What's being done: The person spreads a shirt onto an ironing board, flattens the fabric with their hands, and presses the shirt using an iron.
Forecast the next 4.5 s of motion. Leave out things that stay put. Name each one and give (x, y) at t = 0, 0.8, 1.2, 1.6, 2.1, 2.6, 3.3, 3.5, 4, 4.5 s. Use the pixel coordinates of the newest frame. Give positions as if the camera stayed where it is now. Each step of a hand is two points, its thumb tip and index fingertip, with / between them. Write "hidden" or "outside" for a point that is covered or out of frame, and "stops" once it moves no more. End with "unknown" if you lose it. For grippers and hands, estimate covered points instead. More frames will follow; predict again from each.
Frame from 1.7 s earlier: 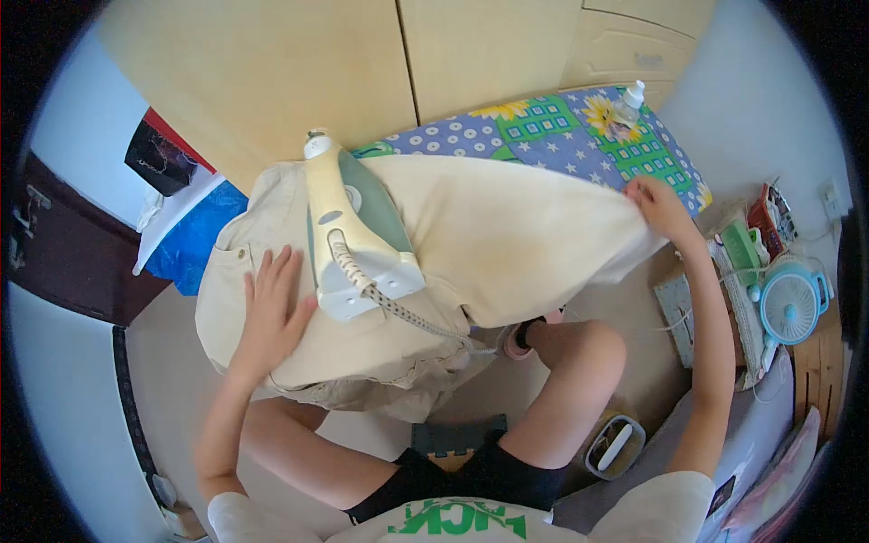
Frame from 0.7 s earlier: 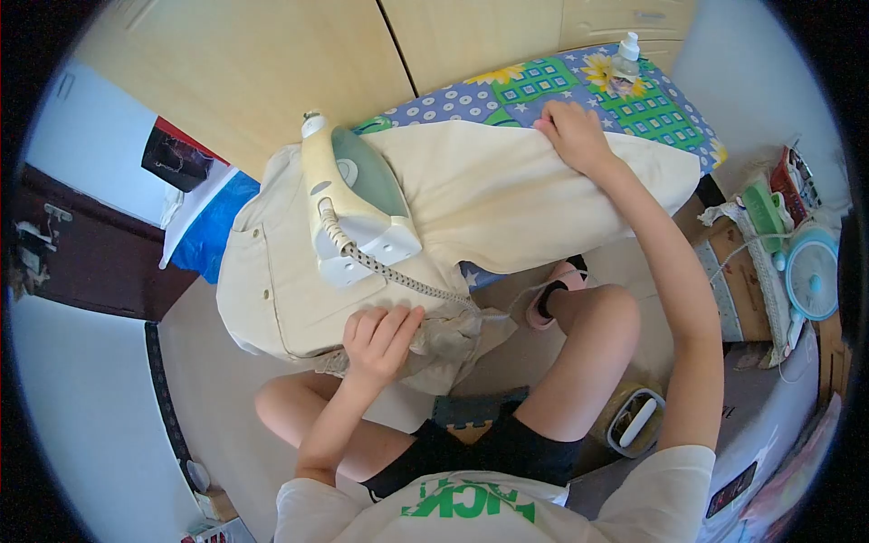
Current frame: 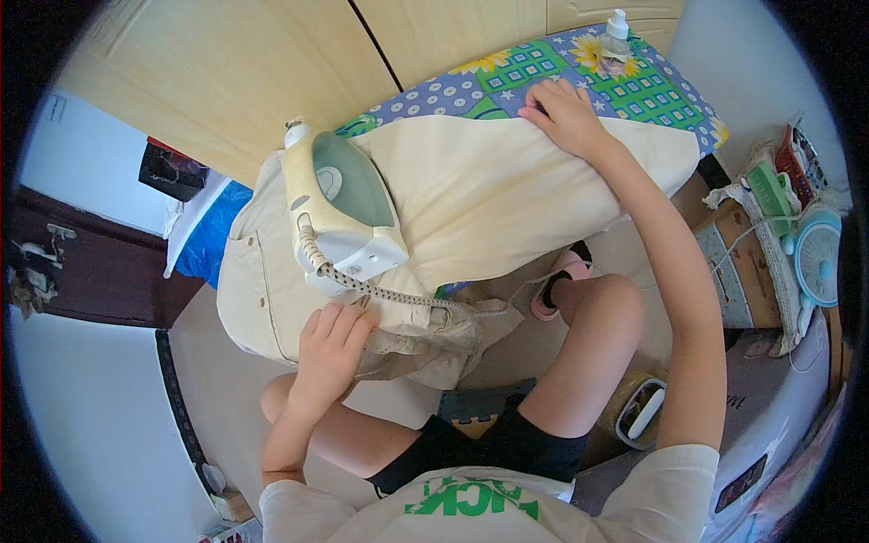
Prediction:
cream button-up shirt: (414, 238) (303, 269) (291, 279) (362, 259) (362, 249) (353, 247) (356, 247) (352, 246) (334, 254) (339, 256)
teal and cream steam iron: (342, 206) (345, 204) (338, 92) (547, 154) (520, 181) (538, 147) (502, 183) (503, 162) (487, 162) (481, 162)
left hand: (364, 335)/(370, 323) (411, 342)/(412, 332) (296, 333)/(296, 329) (395, 155)/(390, 134) (379, 144)/(373, 139) (389, 158)/(396, 140) (369, 143)/(364, 144) (368, 143)/(360, 144) (335, 160)/(329, 155) (449, 309)/(426, 288)
right hand: (524, 113)/(534, 108) (257, 185)/(294, 170) (296, 77)/(312, 67) (563, 126)/(526, 94) (526, 159)/(498, 140) (535, 118)/(522, 106) (497, 155)/(485, 141) (495, 135)/(486, 122) (479, 129)/(470, 118) (482, 129)/(469, 119)

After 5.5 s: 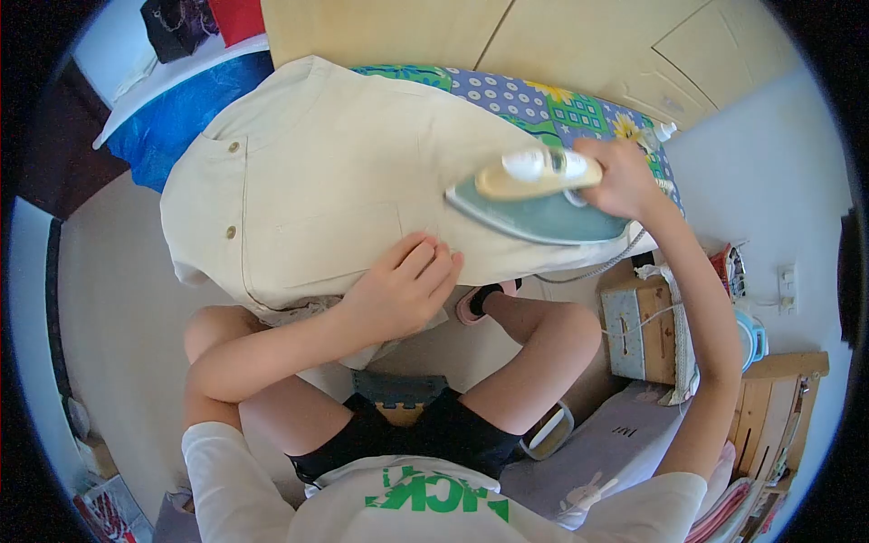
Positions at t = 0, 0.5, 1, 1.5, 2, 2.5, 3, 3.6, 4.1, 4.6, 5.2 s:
teal and cream steam iron: (536, 198) (535, 206) (535, 201) (535, 208) (538, 193) (537, 213) (548, 180) (539, 188) (536, 204) (542, 212) (538, 190)
left hand: (427, 296)/(453, 255) (428, 297)/(456, 259) (429, 297)/(456, 263) (433, 298)/(454, 271) (431, 301)/(459, 273) (431, 298)/(460, 271) (430, 301)/(463, 273) stops
right hand: (575, 183)/(577, 170) (575, 189)/(573, 176) (575, 187)/(573, 172) (578, 199)/(573, 185) (576, 180)/(580, 171) (576, 185)/(577, 175) (585, 165)/(582, 147) (575, 175)/(580, 165) (579, 184)/(577, 171) (579, 195)/(575, 182) (575, 173)/(580, 162)

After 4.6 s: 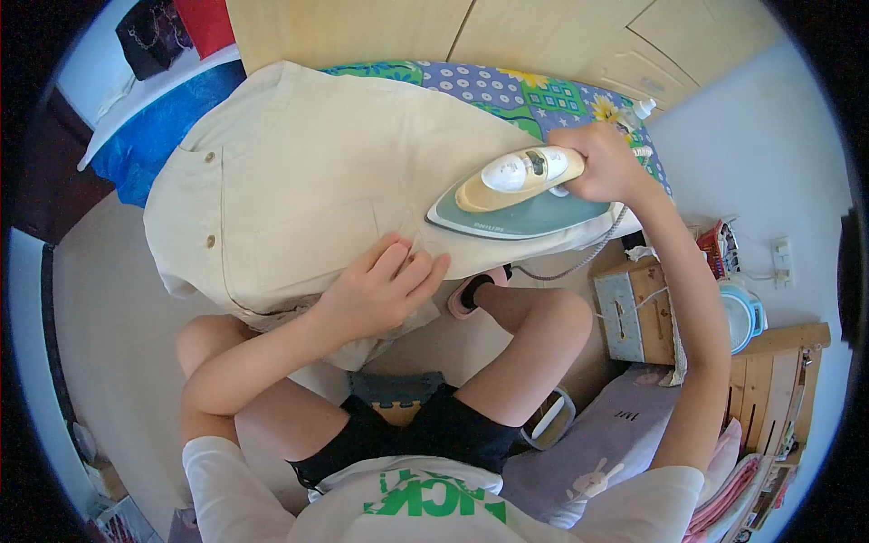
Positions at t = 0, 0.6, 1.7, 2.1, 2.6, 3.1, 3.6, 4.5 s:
cream button-up shirt: (334, 190) (336, 190) (336, 189) (321, 192) (300, 203) (301, 204) (305, 199) (308, 197)
teal and cream steam iron: (520, 195) (515, 174) (507, 170) (515, 161) (474, 162) (503, 166) (509, 181) (488, 169)
left hand: (409, 294)/(443, 259) (412, 292)/(447, 259) (411, 290)/(444, 259) (416, 287)/(442, 256) (415, 300)/(420, 282) (422, 292)/(426, 271) (421, 285)/(435, 259) (420, 286)/(433, 259)
right hand: (557, 176)/(552, 163) (551, 154)/(556, 143) (539, 154)/(539, 142) (546, 142)/(548, 123) (484, 129)/(518, 134) (506, 137)/(541, 132) (526, 148)/(542, 139) (504, 136)/(529, 129)

